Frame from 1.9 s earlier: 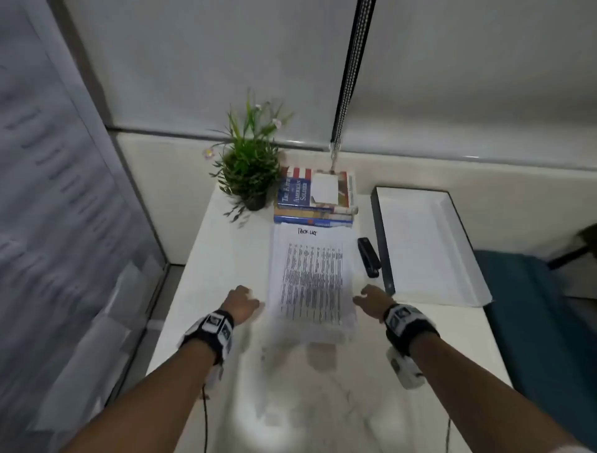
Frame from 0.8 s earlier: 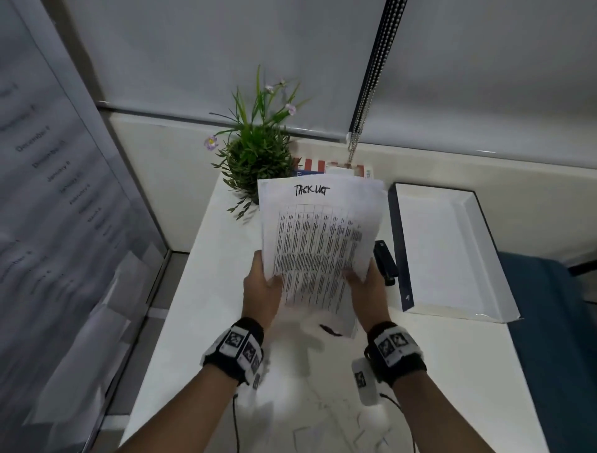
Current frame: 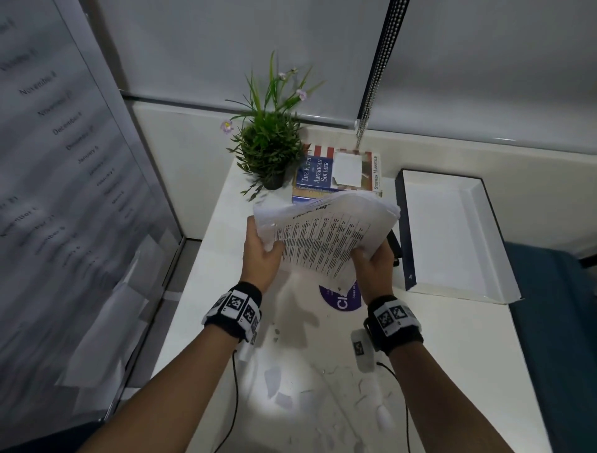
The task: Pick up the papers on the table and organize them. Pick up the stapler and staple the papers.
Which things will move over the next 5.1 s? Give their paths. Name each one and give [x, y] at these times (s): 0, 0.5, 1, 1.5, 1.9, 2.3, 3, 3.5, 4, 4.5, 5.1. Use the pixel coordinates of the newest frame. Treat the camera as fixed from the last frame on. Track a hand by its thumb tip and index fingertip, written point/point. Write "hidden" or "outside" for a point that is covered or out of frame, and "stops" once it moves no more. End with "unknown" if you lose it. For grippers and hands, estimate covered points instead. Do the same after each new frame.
stack of printed papers: [324, 236] [314, 231] [292, 280] [292, 283] [291, 281] [286, 283] [285, 287] [285, 289] [293, 285] [294, 284] [294, 276]
black stapler: [395, 248] [395, 248] [386, 240] [380, 233] [322, 204] [283, 189] [270, 194] [275, 195] [298, 190] [375, 230] [381, 238]
left hand: [282, 241]/[274, 222] [277, 224]/[276, 196] [270, 257]/[260, 238] [265, 254]/[252, 243] [262, 239]/[256, 240] [264, 235]/[257, 230] [260, 236]/[262, 225] [265, 238]/[269, 232] [263, 241]/[266, 238] [264, 241]/[264, 243] [266, 250]/[264, 234]
right hand: [352, 247]/[356, 233] [350, 241]/[345, 223] [379, 229]/[384, 227] [377, 233]/[394, 233] [324, 200]/[325, 192] [288, 174]/[290, 176] [271, 177]/[274, 180] [282, 176]/[280, 189] [293, 188]/[313, 180] [376, 225]/[380, 229] [320, 249]/[344, 228]

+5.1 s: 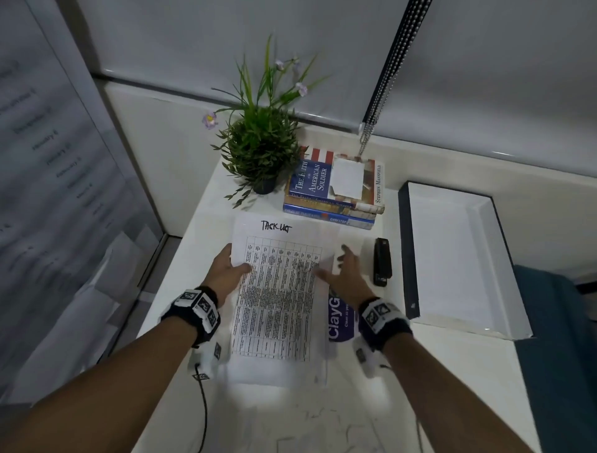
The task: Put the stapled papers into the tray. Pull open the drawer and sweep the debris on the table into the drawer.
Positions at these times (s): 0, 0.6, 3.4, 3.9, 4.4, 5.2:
stack of printed papers: [280, 294] [349, 250] [450, 274] stops
pile of paper scraps and staples: [326, 432] [326, 432] [326, 432] [326, 432] [326, 432] [375, 429]
left hand: [250, 267]/[248, 248] [315, 278]/[313, 255] unknown
right hand: [312, 270]/[340, 246] [385, 301]/[383, 283] unknown

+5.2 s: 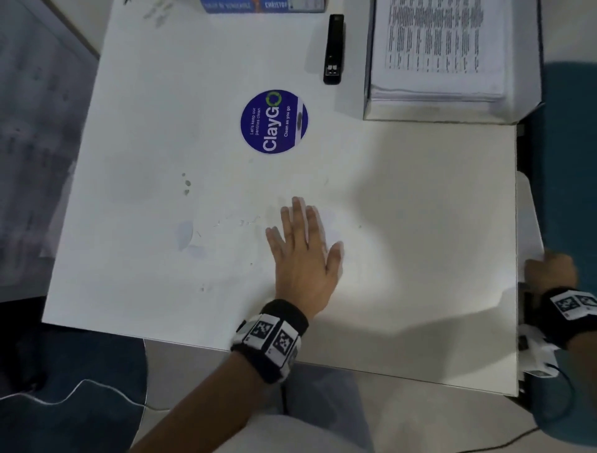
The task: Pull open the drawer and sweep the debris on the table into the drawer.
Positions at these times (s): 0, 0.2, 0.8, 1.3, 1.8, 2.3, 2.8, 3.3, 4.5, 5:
white plastic drawer bin: [529, 229] [528, 223] [524, 229] [525, 227] [525, 231] [522, 235] [526, 234] [525, 239] [525, 239] [523, 247]
pile of paper scraps and staples: [317, 234] [311, 251] [349, 223] [350, 229] [350, 229] [350, 229] [368, 219] [367, 218] [380, 206] [381, 203]
left hand: [334, 242]/[306, 209] [236, 236]/[202, 216] [366, 229]/[340, 199] [312, 200]/[279, 182] [309, 229]/[285, 195] [314, 288]/[279, 261] [380, 250]/[352, 210] [360, 313]/[326, 278] [396, 252]/[364, 217] [277, 179]/[251, 157]
right hand: [534, 269]/[531, 265] [533, 266]/[529, 264] [537, 259]/[534, 251] [538, 260]/[528, 251] [536, 262]/[529, 258] [525, 260]/[523, 257] [539, 267]/[535, 262] [537, 274]/[532, 270] [533, 275]/[524, 270] [531, 281]/[523, 276]

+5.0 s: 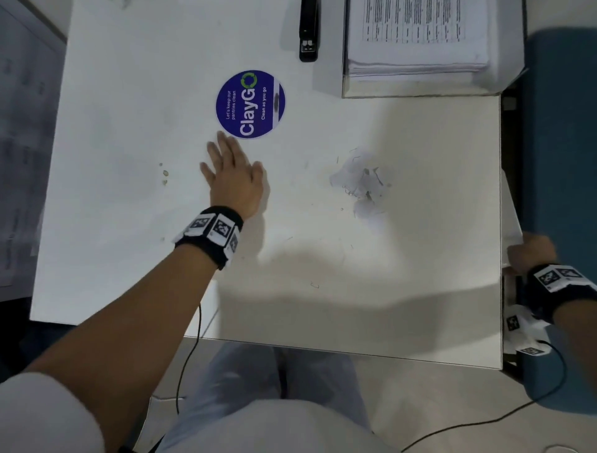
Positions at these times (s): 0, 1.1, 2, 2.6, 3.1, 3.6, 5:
white plastic drawer bin: [511, 222] [505, 227] [514, 207] [514, 208] [513, 211] [515, 209] [518, 206]
pile of paper scraps and staples: [362, 185] [362, 185] [412, 179] [468, 202] [468, 202] [468, 202] [556, 196]
left hand: [256, 164]/[229, 143] [362, 231]/[317, 209] [387, 168]/[353, 141] [378, 209]/[349, 170] [425, 265]/[386, 228] [319, 217]/[282, 193] [473, 205]/[445, 162]
right hand: [519, 256]/[511, 251] [513, 255]/[500, 255] [522, 250]/[528, 242] [524, 251]/[532, 242] [509, 252]/[523, 243] [527, 250]/[522, 244] [560, 247]/[539, 239]

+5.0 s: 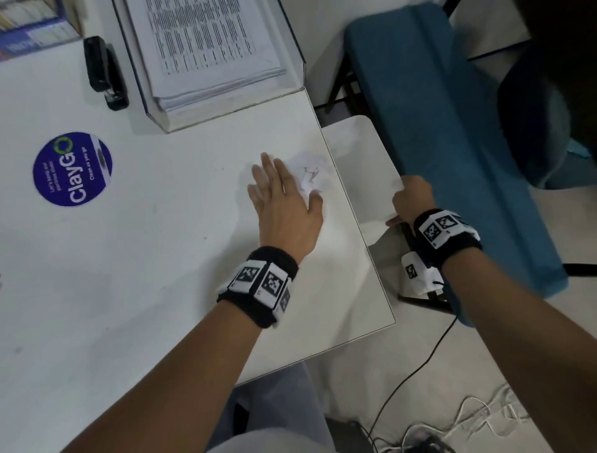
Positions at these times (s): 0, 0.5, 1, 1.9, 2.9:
white plastic drawer bin: [364, 176] [369, 165] [360, 172] [365, 157] [369, 167]
left hand: [312, 192]/[277, 162] [370, 184]/[347, 150] [265, 175]/[277, 166] [383, 209]/[367, 172] [371, 196]/[344, 162]
right hand: [405, 197]/[390, 196] [404, 191]/[388, 188] [404, 194]/[388, 190] [409, 190]/[394, 186] [411, 190]/[399, 187]

